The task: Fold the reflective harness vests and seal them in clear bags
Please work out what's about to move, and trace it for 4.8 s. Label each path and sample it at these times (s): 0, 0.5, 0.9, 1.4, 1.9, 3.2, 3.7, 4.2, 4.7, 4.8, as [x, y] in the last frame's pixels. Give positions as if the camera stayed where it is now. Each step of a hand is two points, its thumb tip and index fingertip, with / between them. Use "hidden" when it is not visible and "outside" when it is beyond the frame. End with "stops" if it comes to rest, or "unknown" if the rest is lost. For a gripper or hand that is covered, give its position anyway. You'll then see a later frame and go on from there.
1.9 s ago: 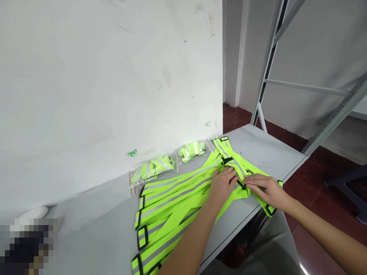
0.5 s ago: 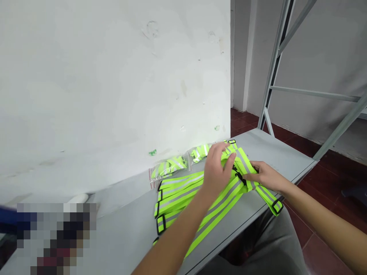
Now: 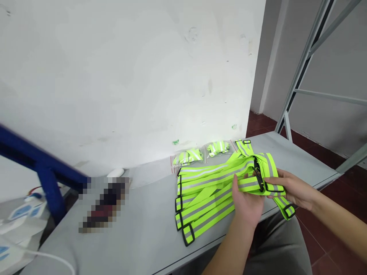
neon reflective harness vest: [238, 186] [240, 185] [211, 192] [194, 195] [192, 196] [206, 183] [201, 181] [194, 182] [194, 181] [191, 183]
left hand: [236, 173]/[250, 172] [207, 168]/[214, 162] [160, 195]/[162, 183] [155, 212]/[147, 210] [148, 208]/[103, 217] [217, 172]/[223, 170] [210, 169]/[212, 166] [190, 178]/[200, 171] [195, 189]/[202, 177] [184, 194]/[197, 178]
right hand: [263, 179]/[258, 173] [267, 188]/[262, 181] [248, 188]/[246, 184] [233, 184]/[228, 166] [228, 188]/[220, 168] [227, 174]/[221, 169] [221, 169]/[220, 166] [209, 168]/[214, 163] [207, 164]/[211, 160] [205, 166]/[207, 163]

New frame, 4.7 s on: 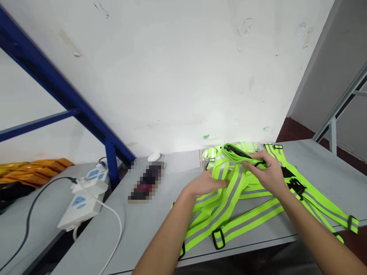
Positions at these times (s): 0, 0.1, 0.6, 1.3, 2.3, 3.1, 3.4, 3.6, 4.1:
neon reflective harness vest: [229, 177] [228, 179] [223, 178] [216, 185] [220, 179] [218, 188] [221, 184] [222, 183] [225, 177]
left hand: [230, 185]/[234, 174] [222, 189]/[231, 175] [226, 165]/[231, 157] [217, 165]/[222, 164] [223, 178]/[225, 172] [220, 164]/[223, 164] [223, 169]/[224, 166] [226, 168]/[226, 164] [231, 176]/[228, 168]
right hand: [245, 163]/[249, 160] [244, 165]/[246, 161] [234, 156]/[232, 153] [226, 172]/[218, 169] [229, 159]/[227, 155] [232, 176]/[213, 167] [228, 179]/[225, 152] [228, 164]/[228, 151] [227, 164]/[226, 160]

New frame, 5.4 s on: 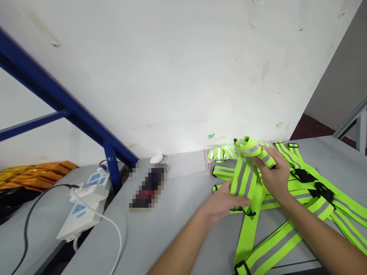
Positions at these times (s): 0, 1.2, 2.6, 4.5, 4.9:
neon reflective harness vest: [248, 167] [257, 155] [260, 155] [225, 185] [227, 184]
right hand: [254, 157]/[257, 147] [270, 145]/[272, 141] [275, 141]/[273, 139] [240, 177]/[222, 169] [233, 174]/[234, 156]

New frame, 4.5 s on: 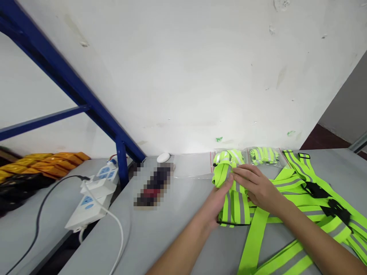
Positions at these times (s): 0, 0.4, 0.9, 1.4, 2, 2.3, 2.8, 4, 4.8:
neon reflective harness vest: [233, 192] [234, 191] [235, 183] [230, 175] [231, 173] [235, 176] [240, 171] [269, 226] [263, 198]
clear zip bag: [193, 165] [193, 165] [193, 165] [193, 165] [193, 165] [193, 165] [193, 165] [192, 166] [203, 155]
left hand: [235, 175]/[239, 172] [239, 185]/[240, 176] [230, 177]/[237, 174] [215, 167]/[233, 168] [235, 177]/[232, 168] [239, 181]/[237, 174] [238, 176]/[231, 165] [213, 164]/[208, 160] [212, 164]/[214, 166]
right hand: [248, 186]/[231, 176] [241, 181]/[242, 162] [244, 178]/[240, 173] [246, 182]/[232, 179] [234, 182]/[241, 162] [237, 187]/[235, 171] [241, 180]/[245, 170] [290, 234]/[266, 225] [278, 207]/[268, 200]

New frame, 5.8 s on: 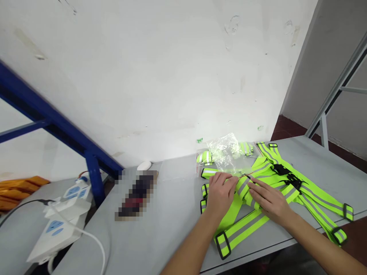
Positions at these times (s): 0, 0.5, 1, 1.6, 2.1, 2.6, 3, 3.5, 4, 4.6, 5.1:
neon reflective harness vest: [248, 191] [246, 189] [236, 189] [234, 180] [231, 177] [233, 177] [233, 178] [233, 177] [235, 176] [235, 178] [230, 183]
clear zip bag: [226, 154] [225, 155] [214, 163] [221, 170] [225, 175] [232, 181] [234, 181] [235, 182] [239, 180] [239, 182] [229, 179]
left hand: [235, 181]/[239, 180] [239, 188]/[246, 183] [212, 168]/[233, 165] [232, 175]/[242, 172] [232, 176]/[243, 175] [240, 185]/[245, 191] [244, 192]/[260, 215] [249, 204]/[248, 177] [237, 193]/[246, 186] [242, 199]/[245, 195] [227, 181]/[230, 177]
right hand: [258, 195]/[248, 191] [260, 188]/[245, 183] [252, 198]/[238, 187] [244, 189]/[234, 179] [243, 191]/[231, 177] [244, 183]/[242, 184] [246, 183]/[246, 178] [253, 194]/[242, 188] [256, 198]/[255, 204] [256, 195]/[253, 196] [241, 181]/[236, 179]

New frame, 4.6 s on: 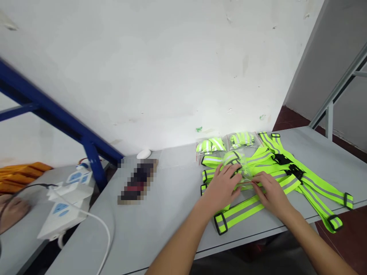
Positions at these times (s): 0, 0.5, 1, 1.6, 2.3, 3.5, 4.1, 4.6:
neon reflective harness vest: [235, 167] [228, 172] [224, 180] [225, 178] [225, 176] [225, 177] [228, 180] [228, 179]
clear zip bag: [238, 171] [230, 168] [223, 175] [225, 174] [225, 173] [225, 175] [227, 179] [228, 177]
left hand: [240, 188]/[243, 184] [226, 170]/[229, 166] [215, 155]/[220, 155] [214, 156]/[220, 158] [209, 155]/[212, 157] [208, 159]/[210, 163] [226, 165]/[226, 164] [221, 162]/[221, 160]
right hand: [255, 184]/[252, 185] [240, 170]/[235, 168] [227, 150]/[229, 152] [232, 152]/[233, 155] [237, 153]/[239, 155] [231, 161]/[232, 164] [228, 166]/[228, 168] [230, 163]/[231, 165]

